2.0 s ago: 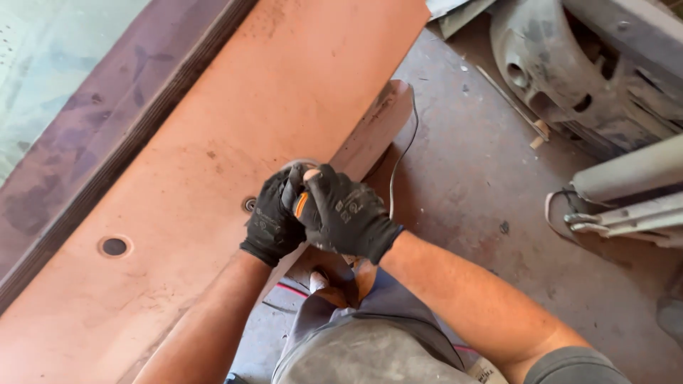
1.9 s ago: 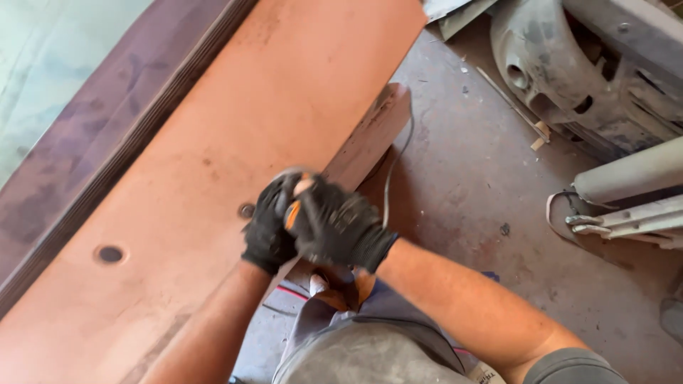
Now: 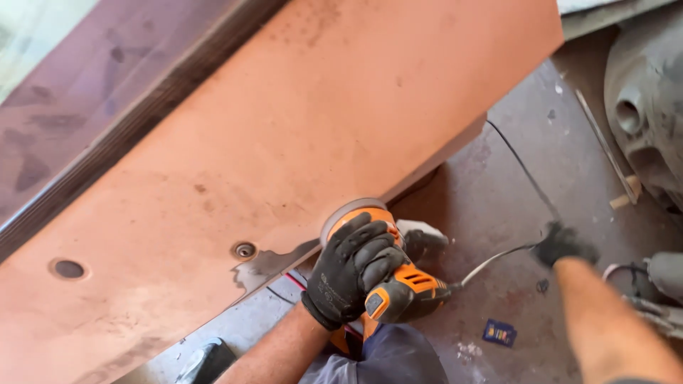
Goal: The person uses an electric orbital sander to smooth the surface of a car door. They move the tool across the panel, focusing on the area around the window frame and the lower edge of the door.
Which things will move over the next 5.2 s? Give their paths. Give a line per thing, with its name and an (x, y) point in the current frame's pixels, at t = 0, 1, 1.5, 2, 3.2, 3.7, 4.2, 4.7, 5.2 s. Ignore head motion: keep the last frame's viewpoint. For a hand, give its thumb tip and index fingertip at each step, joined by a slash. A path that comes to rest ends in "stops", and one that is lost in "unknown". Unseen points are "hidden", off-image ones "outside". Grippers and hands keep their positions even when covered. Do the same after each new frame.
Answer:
orange and black orbital sander: (382, 261) (422, 288) (308, 355) (248, 343) (238, 327) (235, 325) (214, 339) (210, 335) (217, 325)
left hand: (391, 267)/(402, 252) (437, 290)/(447, 283) (325, 373)/(327, 363) outside/(106, 354) (96, 173)/(50, 134) (100, 171)/(55, 135) (102, 174)/(65, 142) (97, 174)/(60, 144) (90, 178)/(41, 140)
right hand: (532, 238)/(552, 221) (526, 296)/(535, 275) outside/(350, 333) (258, 371)/(274, 340) (246, 364)/(262, 333) (236, 361)/(260, 328) (226, 370)/(231, 336) (221, 371)/(225, 336) (228, 367)/(237, 324)

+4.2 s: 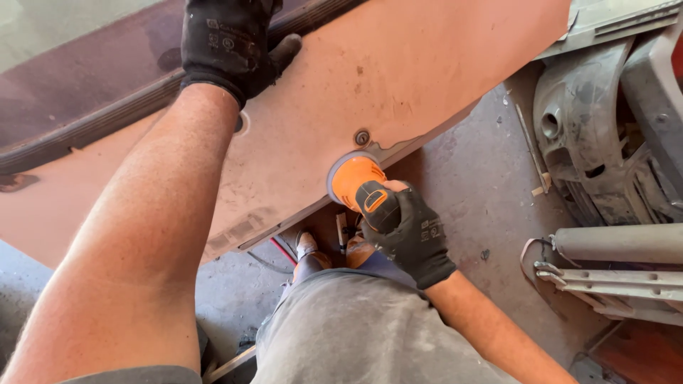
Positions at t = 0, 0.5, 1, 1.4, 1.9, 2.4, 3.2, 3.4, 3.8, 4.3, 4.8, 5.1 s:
orange and black orbital sander: (365, 191) (365, 187) (367, 181) (367, 182) (397, 175) (384, 178) (401, 176) (398, 172) (408, 169) (412, 167) (405, 166) (411, 168)
left hand: (295, 41)/(269, 7) (293, 39)/(270, 6) (295, 39)/outside (296, 40)/outside (296, 42)/outside (296, 42)/outside (295, 45)/outside (297, 43)/outside stops
right hand: (371, 218)/(386, 185) (368, 218)/(385, 183) (371, 216)/(389, 178) (370, 216)/(387, 179) (401, 206)/(417, 173) (389, 211)/(405, 175) (405, 205)/(424, 176) (406, 204)/(421, 171) (410, 198)/(429, 167) stops

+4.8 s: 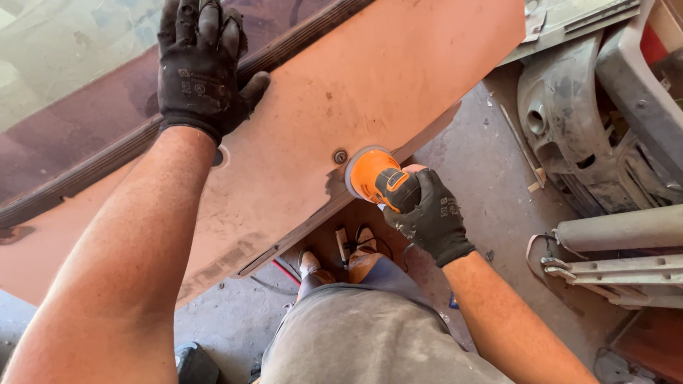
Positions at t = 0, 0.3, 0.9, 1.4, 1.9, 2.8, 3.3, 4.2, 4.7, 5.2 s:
orange and black orbital sander: (382, 180) (388, 181) (392, 182) (390, 185) (410, 177) (343, 213) (335, 224) (332, 241) (406, 188) (392, 201)
left hand: (266, 78)/(234, 16) (264, 78)/(233, 17) (266, 78)/(234, 17) (266, 77)/(232, 17) (264, 78)/(232, 20) (263, 77)/(233, 39) unknown
right hand: (391, 210)/(404, 177) (395, 210)/(409, 177) (396, 209)/(414, 181) (398, 212)/(410, 182) (410, 200)/(433, 170) (354, 235)/(366, 207) (354, 237)/(356, 218) (343, 264)/(349, 234) (403, 216)/(421, 184) (403, 209)/(405, 205)

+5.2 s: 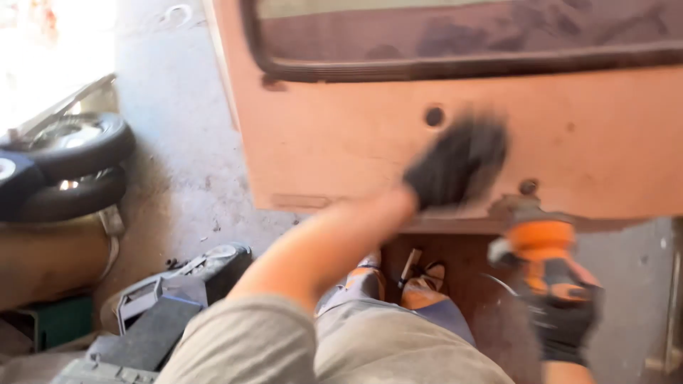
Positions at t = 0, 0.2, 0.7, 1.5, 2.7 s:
orange and black orbital sander: (546, 258) (578, 259) (524, 254) (530, 264) (190, 88)
left hand: (478, 167)/(501, 142) (383, 257)/(385, 236) (303, 137)/(273, 93) (300, 122)/(257, 72) (177, 96)/(195, 87)
right hand: (553, 273)/(561, 271) (559, 284)/(600, 265) (509, 285)/(552, 267) (513, 291)/(555, 273) (187, 119)/(209, 55)

